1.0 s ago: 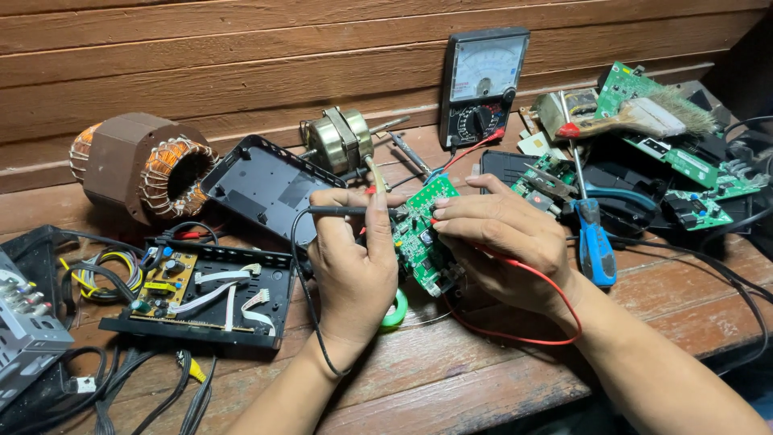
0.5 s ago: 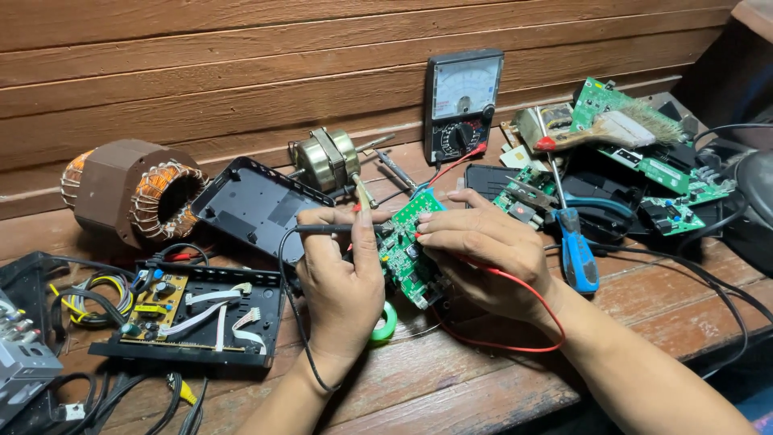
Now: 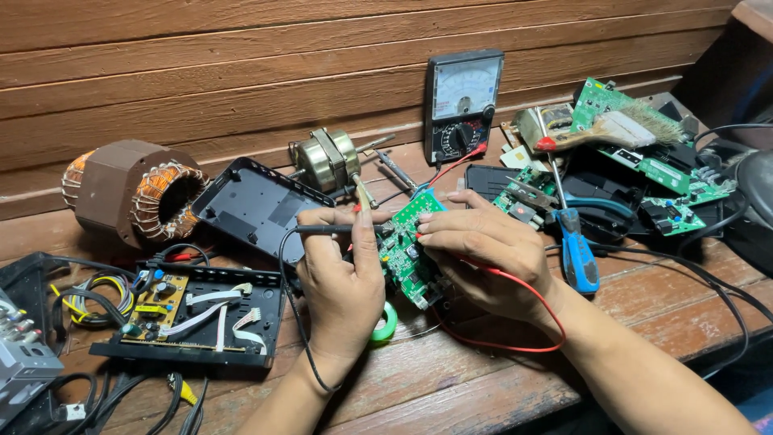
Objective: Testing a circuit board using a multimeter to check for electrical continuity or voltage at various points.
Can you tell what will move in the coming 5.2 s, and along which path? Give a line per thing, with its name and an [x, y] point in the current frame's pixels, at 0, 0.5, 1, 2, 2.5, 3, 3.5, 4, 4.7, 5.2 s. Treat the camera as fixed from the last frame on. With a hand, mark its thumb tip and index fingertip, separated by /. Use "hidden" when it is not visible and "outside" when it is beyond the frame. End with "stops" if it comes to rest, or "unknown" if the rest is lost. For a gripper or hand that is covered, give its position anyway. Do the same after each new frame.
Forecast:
green circuit board: [412, 250] [411, 250] [411, 251] [409, 251] [409, 250] [410, 250] [411, 250] [407, 246] [384, 227] [386, 227]
black multimeter probe: [336, 228] [335, 229] [335, 229] [335, 230] [336, 228] [336, 228] [336, 229] [328, 226] [293, 222] [295, 223]
red multimeter probe: [449, 253] [449, 253] [449, 253] [449, 252] [448, 251] [448, 252] [449, 253] [456, 249] [440, 269] [443, 266]
left hand: [360, 211]/[357, 227] [359, 210]/[356, 226] [359, 209]/[356, 225] [360, 212]/[356, 226] [361, 211]/[357, 224] [361, 214]/[358, 226] [362, 213]/[359, 227] [349, 209]/[346, 224] [319, 203]/[310, 219] [322, 205]/[312, 220]
right hand: [423, 247]/[420, 248] [424, 249]/[420, 248] [424, 249]/[420, 247] [424, 249]/[420, 247] [421, 249]/[417, 251] [423, 250]/[419, 249] [423, 249]/[419, 248] [430, 249]/[426, 244] [421, 276]/[411, 266] [423, 269]/[417, 260]

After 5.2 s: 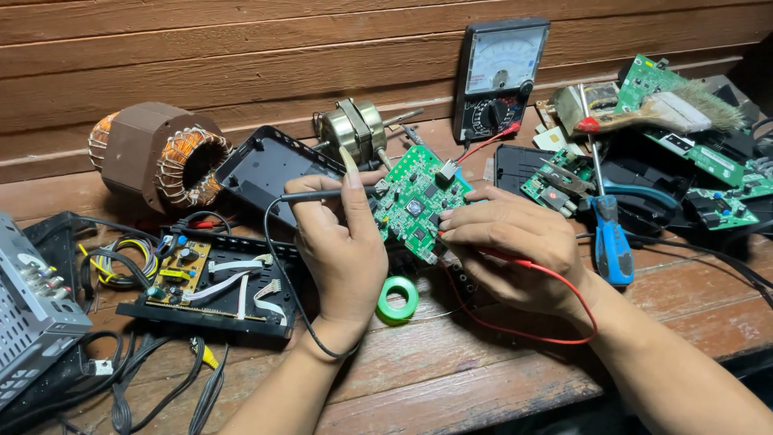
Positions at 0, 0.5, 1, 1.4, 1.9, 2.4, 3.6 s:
green circuit board: [417, 204] [421, 204] [425, 205] [439, 215] [436, 261] [399, 239] [476, 275]
black multimeter probe: [322, 195] [324, 194] [327, 193] [354, 187] [380, 201] [300, 164] [372, 203]
red multimeter probe: [473, 248] [479, 248] [485, 247] [526, 193] [487, 210] [461, 252] hidden
left hand: [351, 177]/[340, 193] [351, 176]/[345, 188] [352, 173]/[344, 187] [389, 169]/[377, 181] [412, 188]/[392, 192] [336, 140]/[313, 154] [357, 199]/[370, 195]
right hand: [453, 250]/[447, 240] [450, 246]/[446, 245] [453, 245]/[450, 244] [502, 193]/[483, 183] [497, 207]/[455, 188] [466, 223]/[441, 202] [484, 244]/[463, 218]

